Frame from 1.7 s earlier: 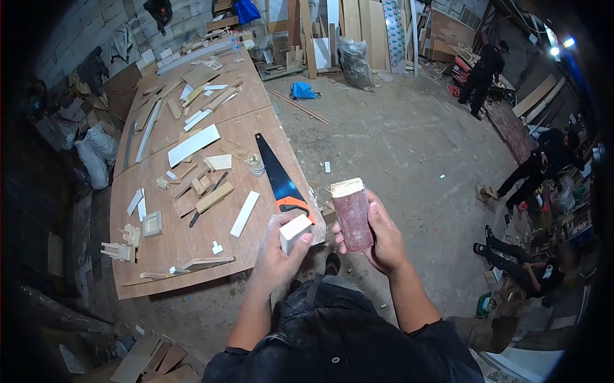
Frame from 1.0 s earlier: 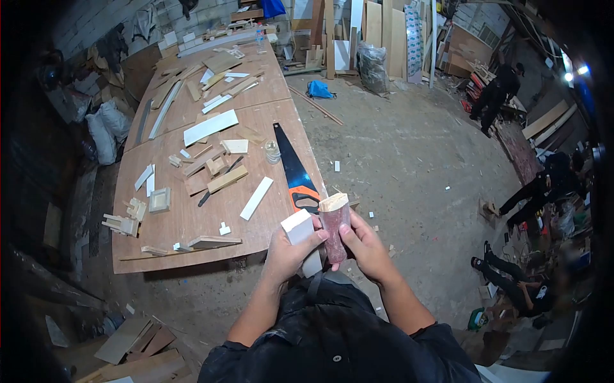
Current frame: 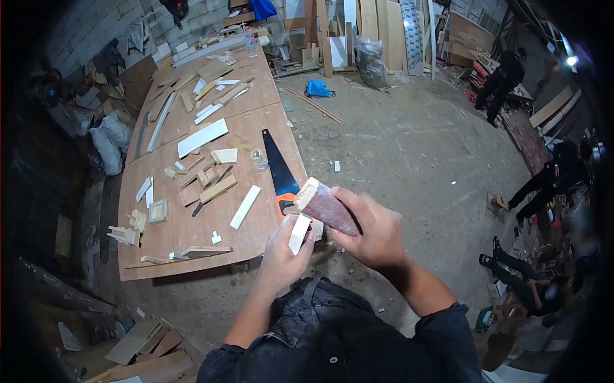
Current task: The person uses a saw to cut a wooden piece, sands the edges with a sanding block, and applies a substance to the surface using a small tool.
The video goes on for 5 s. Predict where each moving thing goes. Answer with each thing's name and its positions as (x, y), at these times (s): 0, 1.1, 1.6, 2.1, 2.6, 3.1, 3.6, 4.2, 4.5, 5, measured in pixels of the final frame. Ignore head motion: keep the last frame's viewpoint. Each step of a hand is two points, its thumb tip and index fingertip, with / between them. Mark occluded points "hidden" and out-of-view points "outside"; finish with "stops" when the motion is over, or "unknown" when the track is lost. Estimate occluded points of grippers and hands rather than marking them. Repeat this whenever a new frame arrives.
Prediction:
white-faced wooden block: (299, 234) (289, 248) (253, 261) (259, 282) (241, 267) (204, 231) (184, 204) (191, 186) (188, 176) (205, 174)
reddish sanding block: (328, 207) (290, 219) (312, 215) (311, 228) (288, 239) (265, 219) hidden hidden hidden hidden
thin white wooden strip: (246, 207) (246, 207) (246, 207) (246, 207) (246, 207) (246, 207) (243, 202) (198, 177) (196, 169) (211, 168)
left hand: (310, 236)/(305, 220) (299, 245)/(296, 232) (261, 246)/(260, 245) (225, 253)/(252, 249) (209, 243)/(234, 239) (189, 219)/(207, 215) (172, 194)/(188, 191) (180, 175)/(199, 172) (177, 172)/(196, 167) (196, 165)/(216, 165)
right hand: (338, 232)/(337, 190) (312, 241)/(290, 209) (314, 232)/(304, 206) (300, 249)/(302, 219) (278, 243)/(278, 233) (251, 221)/(252, 198) (235, 205)/(245, 182) (192, 188)/(200, 154) (190, 180)/(199, 148) (199, 173)/(213, 145)

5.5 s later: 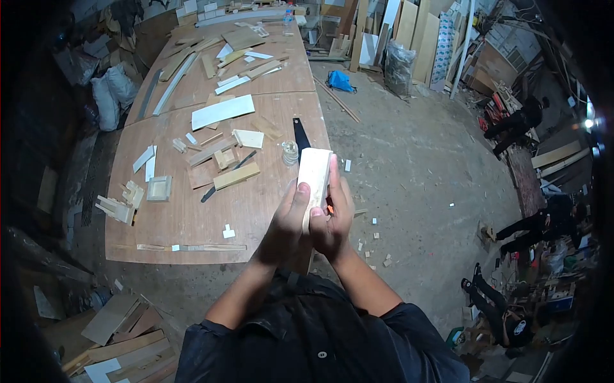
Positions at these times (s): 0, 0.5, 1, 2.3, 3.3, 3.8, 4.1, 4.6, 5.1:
white-faced wooden block: (312, 191) (347, 230) (287, 283) (217, 214) (247, 196) (245, 201) (242, 206) (232, 208) (230, 183)
thin white wooden strip: (326, 187) (361, 220) (320, 268) (269, 216) stops
small glue applicator stick: hidden hidden hidden (290, 144) (289, 141) (286, 147) (287, 147) (293, 135) (260, 199)
left hand: (300, 181)/(322, 180) (337, 225)/(352, 211) (273, 266)/(289, 269) (201, 200)/(218, 200) (230, 184)/(248, 187) (229, 190)/(242, 188) (224, 195)/(239, 192) (213, 191)/(232, 189) (209, 157)/(236, 160)
right hand: (316, 207)/(336, 158) (348, 249)/(375, 197) (323, 261)/(319, 263) (292, 148)/(293, 140) (294, 142)/(291, 142) (289, 146)/(289, 146) (290, 146)/(290, 145) (310, 125)/(308, 129) (285, 197)/(286, 188)

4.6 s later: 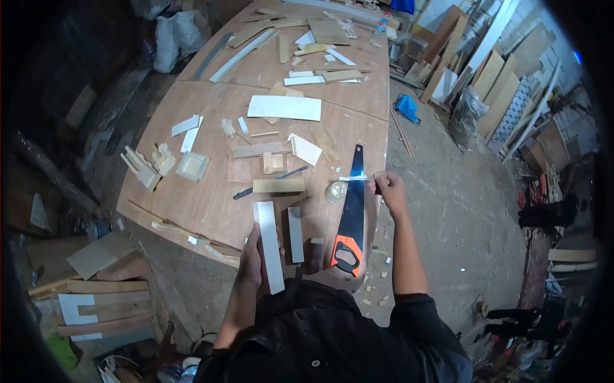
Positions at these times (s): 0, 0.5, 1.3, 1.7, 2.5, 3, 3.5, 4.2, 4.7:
white-faced wooden block: (270, 247) (280, 239) (249, 231) (247, 228) (253, 224) (265, 226) (282, 220) (275, 208) (264, 206)
small glue applicator stick: (356, 178) (307, 266) (281, 278) (280, 281) (282, 279) (299, 265) (307, 267) (352, 228) (359, 189)
left hand: (255, 222)/(275, 225) (265, 201)/(295, 216) (232, 188)/(264, 204) (231, 185)/(263, 202) (233, 180)/(269, 197) (245, 180)/(282, 198) (264, 176)/(302, 193) (260, 177)/(271, 181) (239, 180)/(263, 171)
right hand: (378, 175)/(374, 178) (333, 274)/(337, 266) (311, 287)/(308, 276) (313, 285)/(309, 277) (311, 278)/(306, 278) (331, 267)/(324, 269) (337, 258)/(330, 259) (378, 223)/(367, 230) (382, 192)/(378, 189)

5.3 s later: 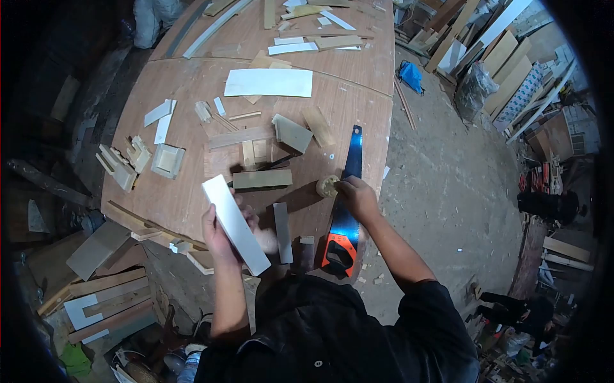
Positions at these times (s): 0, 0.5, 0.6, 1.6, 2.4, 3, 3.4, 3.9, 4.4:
white-faced wooden block: (236, 225) (307, 212) (307, 212) (309, 208) (316, 200) (317, 196) (312, 200) (302, 222) (299, 276)
small glue applicator stick: (338, 184) (331, 184) (331, 183) (331, 175) (335, 172) (339, 174) (350, 176) (348, 233) (327, 307)
left hand: (213, 205)/(233, 191) (298, 190)/(311, 188) (299, 190)/(313, 188) (304, 189)/(315, 186) (310, 183)/(319, 181) (311, 177)/(322, 171) (310, 182)/(321, 179) (284, 185)/(311, 185) (279, 231)/(320, 236)
right hand: (340, 191)/(340, 185) (335, 187)/(333, 184) (334, 188)/(331, 184) (338, 185)/(338, 179) (338, 177)/(339, 176) (341, 176)/(343, 175) (359, 176)/(360, 175) (380, 237)/(367, 231) (362, 310)/(359, 307)

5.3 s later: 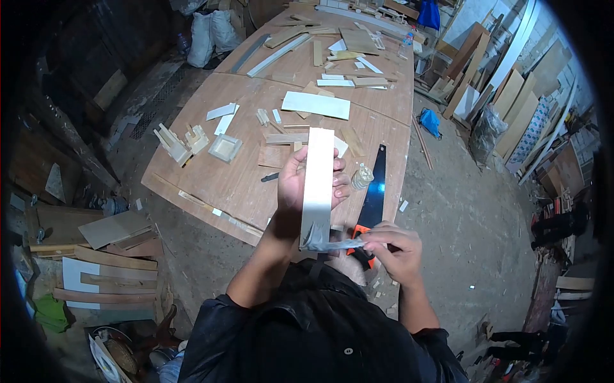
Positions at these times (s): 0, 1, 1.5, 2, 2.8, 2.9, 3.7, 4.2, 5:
white-faced wooden block: (318, 190) (297, 180) (273, 175) (258, 175) (247, 179) (246, 180) (305, 196) (333, 208) (325, 212)
small glue applicator stick: (339, 245) (328, 212) (305, 224) (273, 238) (265, 240) (262, 234) (333, 216) (368, 220) (347, 235)
left hand: (306, 148)/(339, 151) (288, 133)/(322, 141) (262, 126)/(295, 133) (247, 127)/(277, 134) (236, 134)/(265, 141) (234, 134)/(263, 141) (304, 143)/(336, 161) (325, 154)/(363, 172) (315, 160)/(352, 173)
right hand: (367, 245)/(364, 237) (359, 222)/(358, 213) (336, 229)/(332, 221) (306, 234)/(298, 227) (300, 231)/(293, 226) (290, 233)/(286, 227) (360, 228)/(356, 220) (399, 221)/(391, 223) (387, 221)/(379, 219)

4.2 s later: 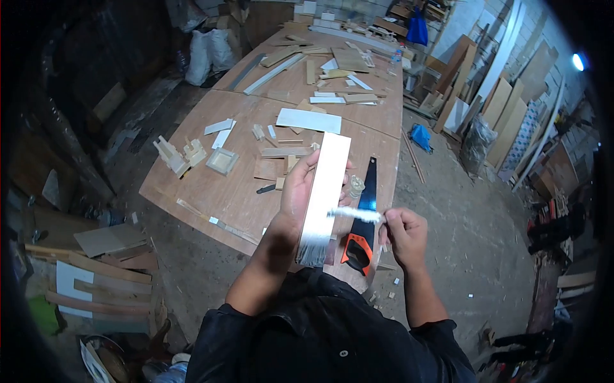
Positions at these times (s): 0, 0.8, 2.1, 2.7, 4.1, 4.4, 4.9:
small glue applicator stick: (357, 214) (338, 227) (334, 227) (335, 238) (350, 217) (353, 198) (345, 247)
left hand: (316, 150)/(349, 165) (306, 157)/(341, 169) (317, 153)/(348, 168) (315, 151)/(346, 165) (313, 147)/(343, 159) (311, 146)/(342, 158) (305, 141)/(337, 154)
right hand: (386, 212)/(379, 215) (375, 212)/(367, 210) (363, 225)/(361, 216) (367, 234)/(363, 225) (377, 219)/(373, 212) (377, 208)/(375, 201) (375, 230)/(371, 224)

